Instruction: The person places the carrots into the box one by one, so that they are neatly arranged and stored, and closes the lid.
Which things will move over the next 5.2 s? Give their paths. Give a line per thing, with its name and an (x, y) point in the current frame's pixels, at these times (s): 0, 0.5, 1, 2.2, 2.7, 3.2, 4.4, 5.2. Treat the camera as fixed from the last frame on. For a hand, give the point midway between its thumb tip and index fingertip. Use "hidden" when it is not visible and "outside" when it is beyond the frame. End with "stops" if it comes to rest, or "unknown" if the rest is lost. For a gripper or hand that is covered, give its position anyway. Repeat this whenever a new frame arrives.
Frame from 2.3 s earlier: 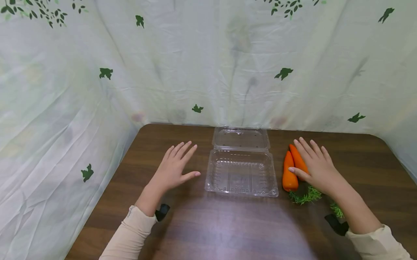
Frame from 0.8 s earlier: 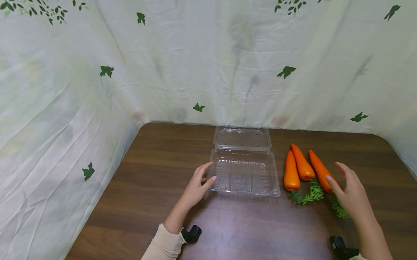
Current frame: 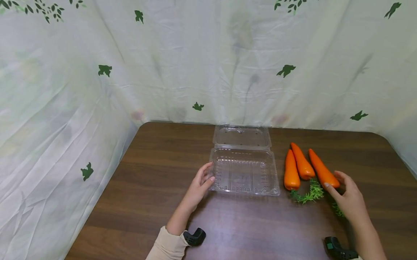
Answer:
orange carrot with green top: (323, 170) (324, 170) (330, 169) (324, 155) (298, 148) (271, 149) (241, 159) (238, 161)
right hand: (325, 176) (327, 179) (332, 177) (334, 163) (310, 155) (284, 153) (250, 155) (245, 156)

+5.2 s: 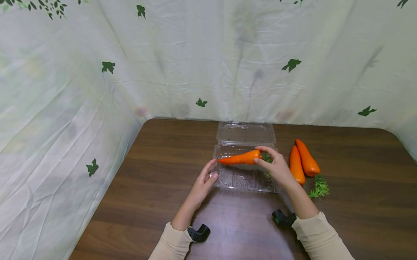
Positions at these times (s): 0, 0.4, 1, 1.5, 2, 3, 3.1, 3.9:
right hand: (248, 153) (248, 154) (249, 154) (252, 150) (252, 150) (261, 146) (265, 146) (296, 151)

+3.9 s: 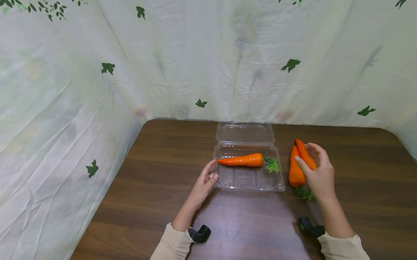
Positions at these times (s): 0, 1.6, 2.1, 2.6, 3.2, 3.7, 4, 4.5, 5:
orange carrot with green top: (306, 157) (307, 157) (310, 155) (311, 149) (299, 147) (283, 148) (272, 149) (256, 151) (246, 158)
right hand: (296, 151) (309, 164) (311, 162) (314, 156) (306, 155) (291, 153) (282, 152) (267, 153) (257, 157)

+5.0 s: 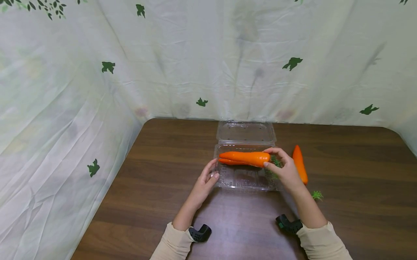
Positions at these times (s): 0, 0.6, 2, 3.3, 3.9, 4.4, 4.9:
orange carrot with green top: (247, 157) (244, 162) (244, 168) stops
right hand: (258, 156) (253, 160) (251, 165) (251, 160) (268, 149) (288, 152) (298, 160)

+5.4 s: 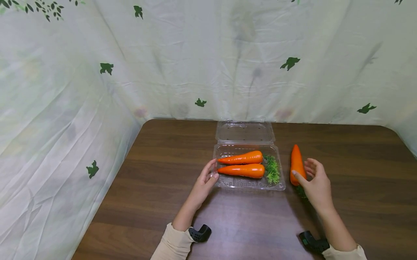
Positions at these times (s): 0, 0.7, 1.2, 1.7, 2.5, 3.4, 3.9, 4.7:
orange carrot with green top: (297, 165) (297, 165) (298, 164) (296, 157) (281, 145) (250, 144) (244, 147) (245, 159)
right hand: (294, 165) (290, 170) (291, 170) (291, 166) (278, 156) (252, 152) (248, 156) (249, 165)

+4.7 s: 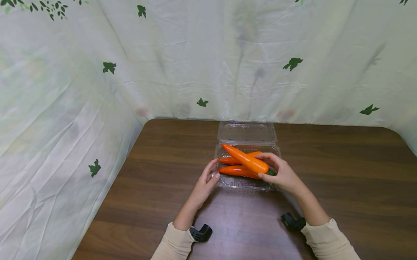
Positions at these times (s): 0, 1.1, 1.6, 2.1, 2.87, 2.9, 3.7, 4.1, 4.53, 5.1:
orange carrot with green top: (247, 160) (244, 173) (244, 178) stops
right hand: (250, 166) (250, 174) (249, 177) (249, 177) (266, 152) (267, 151) (278, 133) (275, 130) (272, 131) (271, 128)

